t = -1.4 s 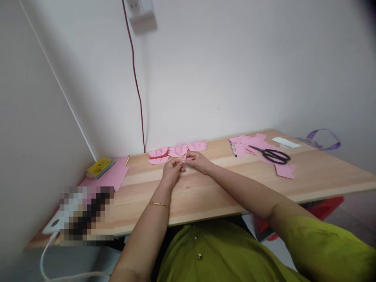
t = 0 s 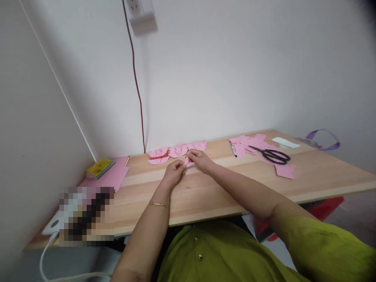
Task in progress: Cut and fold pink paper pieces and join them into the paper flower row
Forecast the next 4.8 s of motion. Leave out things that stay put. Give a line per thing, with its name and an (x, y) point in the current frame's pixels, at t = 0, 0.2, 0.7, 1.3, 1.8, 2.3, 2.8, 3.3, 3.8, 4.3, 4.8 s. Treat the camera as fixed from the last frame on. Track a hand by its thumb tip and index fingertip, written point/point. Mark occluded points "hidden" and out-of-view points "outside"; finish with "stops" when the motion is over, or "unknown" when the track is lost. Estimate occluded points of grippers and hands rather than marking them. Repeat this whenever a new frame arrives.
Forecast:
right hand: (186, 154)/(189, 159) (190, 149)/(187, 155) (182, 162)/(185, 162) (184, 159)/(188, 163) (188, 152)/(187, 153) (183, 160)/(185, 161) (185, 155)/(185, 154) (183, 160)/(185, 163) stops

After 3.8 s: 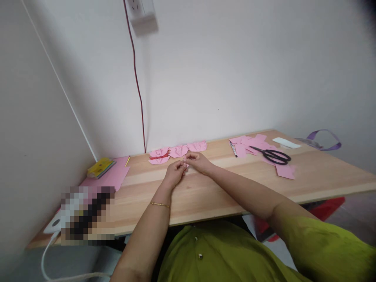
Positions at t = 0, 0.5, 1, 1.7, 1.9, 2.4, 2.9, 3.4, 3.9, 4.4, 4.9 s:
right hand: (183, 161)/(185, 162) (184, 159)/(184, 157) (184, 159)/(186, 161) (185, 157)/(188, 164) (186, 155)/(188, 164) (183, 161)/(186, 164) (183, 162)/(185, 162) (190, 149)/(192, 153) (183, 159)/(184, 162) (182, 162)/(184, 162) (182, 163)/(184, 163)

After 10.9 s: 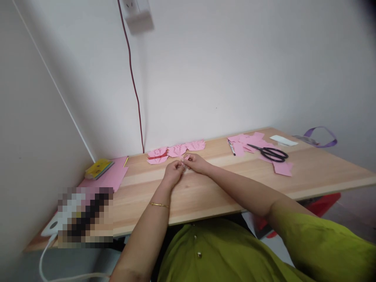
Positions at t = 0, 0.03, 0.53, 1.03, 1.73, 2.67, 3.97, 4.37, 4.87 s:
left hand: (185, 166)/(183, 169) (185, 166)/(183, 169) (185, 166)/(182, 170) (184, 167)/(184, 169) (182, 168)/(182, 171) (179, 163)/(181, 161) (182, 161)/(183, 165) stops
right hand: (180, 160)/(184, 164) (180, 160)/(184, 164) (181, 157)/(186, 163) (180, 163)/(183, 162) (186, 152)/(187, 154) (181, 163)/(181, 162) (181, 162)/(181, 161) stops

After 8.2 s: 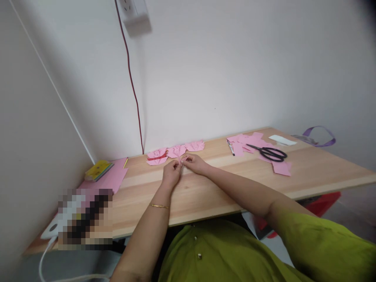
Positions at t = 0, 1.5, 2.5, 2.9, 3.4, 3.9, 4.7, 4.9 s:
right hand: (181, 162)/(182, 163) (181, 163)/(182, 162) (186, 152)/(186, 155) (181, 163)/(181, 161) stops

